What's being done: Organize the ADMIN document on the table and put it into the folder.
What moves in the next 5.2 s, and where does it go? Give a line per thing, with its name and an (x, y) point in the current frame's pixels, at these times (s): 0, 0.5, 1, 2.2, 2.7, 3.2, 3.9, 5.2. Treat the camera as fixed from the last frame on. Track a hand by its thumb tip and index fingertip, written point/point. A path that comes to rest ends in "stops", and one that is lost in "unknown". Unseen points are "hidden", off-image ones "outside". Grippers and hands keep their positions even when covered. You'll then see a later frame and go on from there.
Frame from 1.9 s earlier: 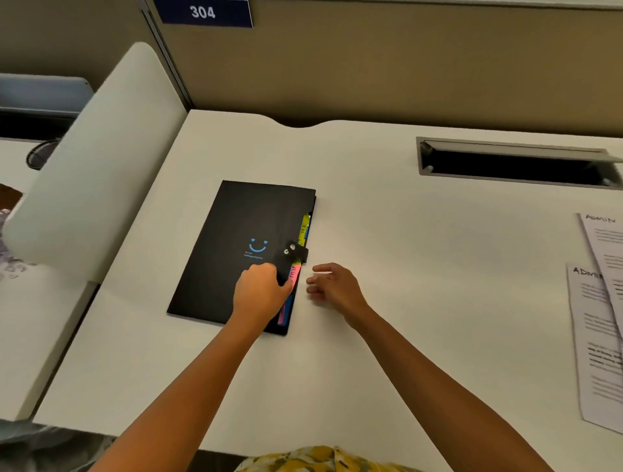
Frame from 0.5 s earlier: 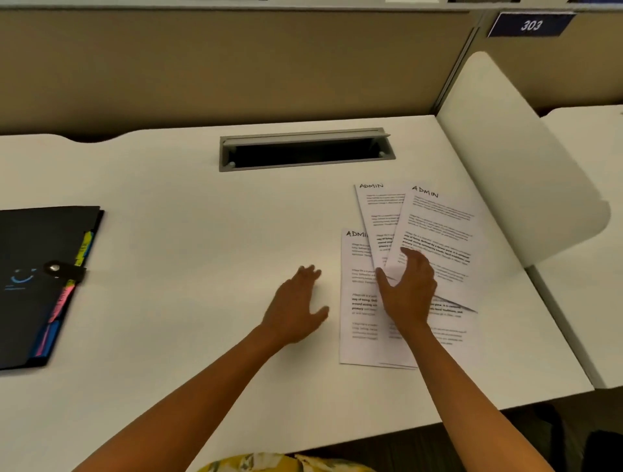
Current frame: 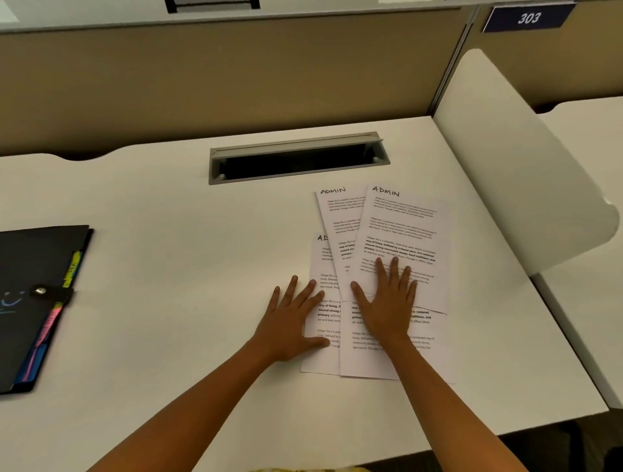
stack of white ADMIN papers: (387, 277) (308, 273) (309, 275) (310, 265) (288, 278) (198, 267) (218, 285) (279, 302)
left hand: (327, 338)/(318, 286) (263, 325)/(245, 285) (277, 268)/(255, 251) (244, 279)/(255, 282) (247, 287)/(244, 280) (153, 297)/(151, 288) (150, 315)/(151, 306) (214, 309)/(201, 286)
right hand: (353, 283)/(380, 260) (269, 293)/(294, 262) (311, 262)/(353, 239) (339, 253)/(344, 251) (317, 273)/(325, 267) (315, 294)/(368, 272) (338, 267)/(339, 283) (270, 280)/(301, 274)

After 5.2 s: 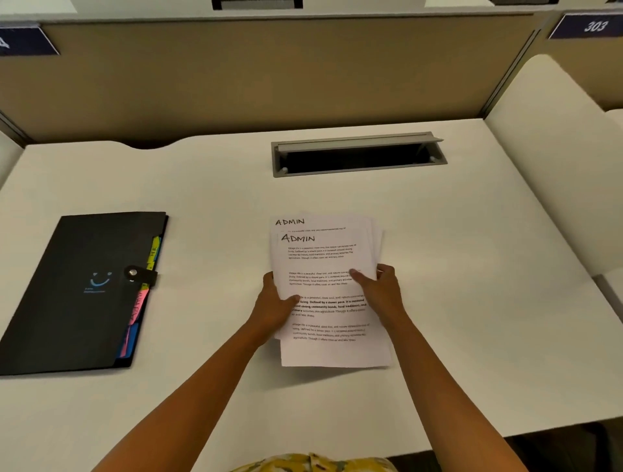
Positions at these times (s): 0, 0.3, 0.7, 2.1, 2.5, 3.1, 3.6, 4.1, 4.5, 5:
stack of white ADMIN papers: (329, 294) (335, 297) (330, 281) (282, 243) (283, 253) (283, 260) (282, 263) (259, 280) (262, 280) (245, 278)
left hand: (300, 295)/(283, 274) (303, 294)/(286, 278) (293, 250)/(288, 241) (256, 227)/(249, 208) (263, 243)/(255, 220) (263, 261)/(253, 233) (266, 280)/(261, 252) (176, 284)/(174, 279) (136, 304)/(100, 298) (112, 312)/(101, 312)
right hand: (351, 271)/(374, 267) (361, 278)/(370, 264) (358, 262)/(359, 252) (309, 237)/(316, 212) (305, 245)/(313, 220) (304, 260)/(311, 232) (303, 268)/(307, 246) (278, 267)/(286, 267) (280, 265)/(293, 263) (215, 269)/(228, 244)

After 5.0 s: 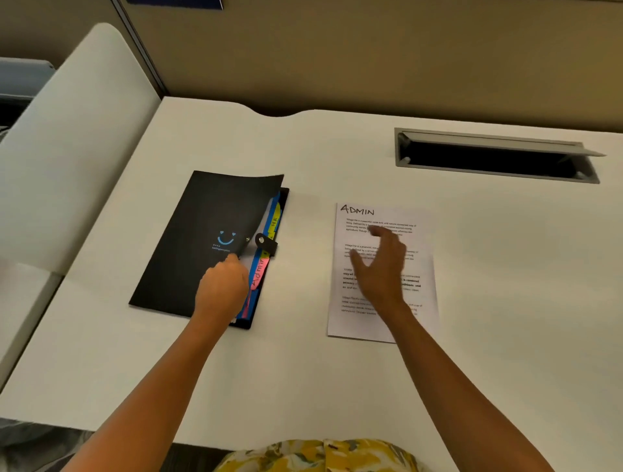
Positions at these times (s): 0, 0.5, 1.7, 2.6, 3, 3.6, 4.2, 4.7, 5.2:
black smiley-face folder: (214, 243) (204, 245) (203, 243) (216, 248) (217, 245) (226, 247) stops
stack of white ADMIN papers: (384, 272) (384, 272) (384, 272) (384, 272) (384, 272) (384, 272) (384, 272) (380, 271) (350, 247)
left hand: (244, 272)/(233, 270) (225, 267)/(227, 250) (218, 261)/(210, 236) (237, 265)/(233, 252) (230, 261)/(231, 242) (249, 271)/(251, 251) (250, 270)/(250, 253) (247, 270)/(247, 251) (244, 268)/(245, 248)
right hand: (348, 252)/(364, 230) (246, 269)/(256, 238) (275, 245)/(272, 239) (258, 227)/(262, 245) (263, 224)/(255, 237) (361, 253)/(396, 232) (386, 270)/(435, 273) (416, 264)/(417, 263) (385, 235)/(377, 231)

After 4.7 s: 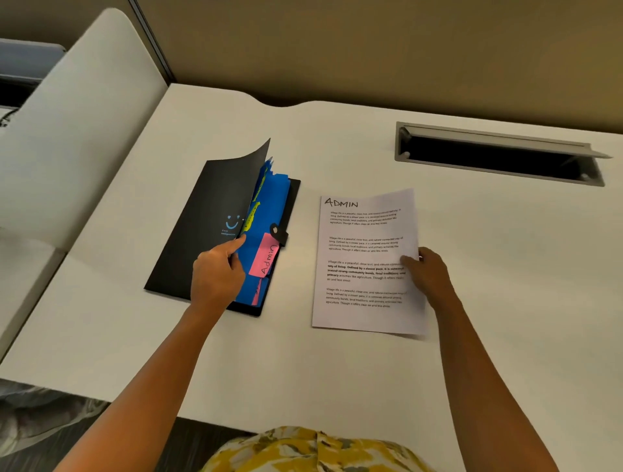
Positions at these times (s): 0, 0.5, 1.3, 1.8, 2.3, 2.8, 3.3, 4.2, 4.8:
black smiley-face folder: (222, 230) (219, 230) (220, 234) (233, 235) (240, 238) (244, 241) stops
stack of white ADMIN papers: (368, 263) (336, 236) (281, 235) (268, 245) (259, 301) hidden hidden hidden hidden
left hand: (238, 254)/(239, 237) (235, 252)/(237, 233) (240, 253)/(243, 233) (258, 254)/(258, 235) (266, 259)/(273, 240) (292, 270)/(281, 247) (282, 271)/(273, 253) stops
right hand: (405, 257)/(407, 257) (374, 227)/(366, 223) (319, 223)/(318, 223) (268, 239)/(278, 235) (266, 248)/(275, 237) (302, 253)/(315, 231) (288, 241)/(289, 235) (283, 239)/(293, 239) (282, 237)/(299, 235)

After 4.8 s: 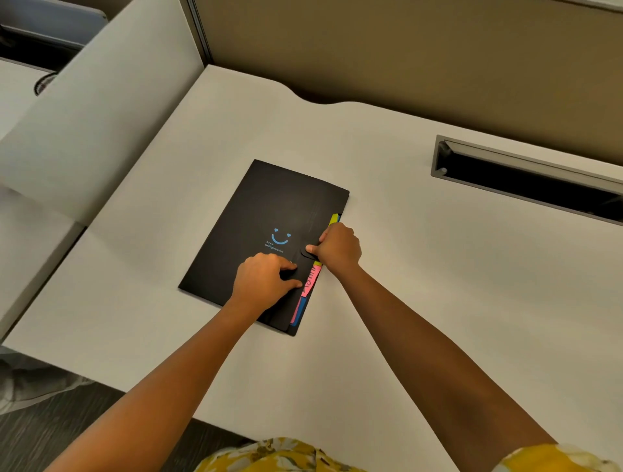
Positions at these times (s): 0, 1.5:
black smiley-face folder: (269, 243) (350, 247)
left hand: (304, 277)/(295, 258) (328, 239)/(297, 223)
right hand: (306, 242)/(323, 241) (387, 268)/(397, 257)

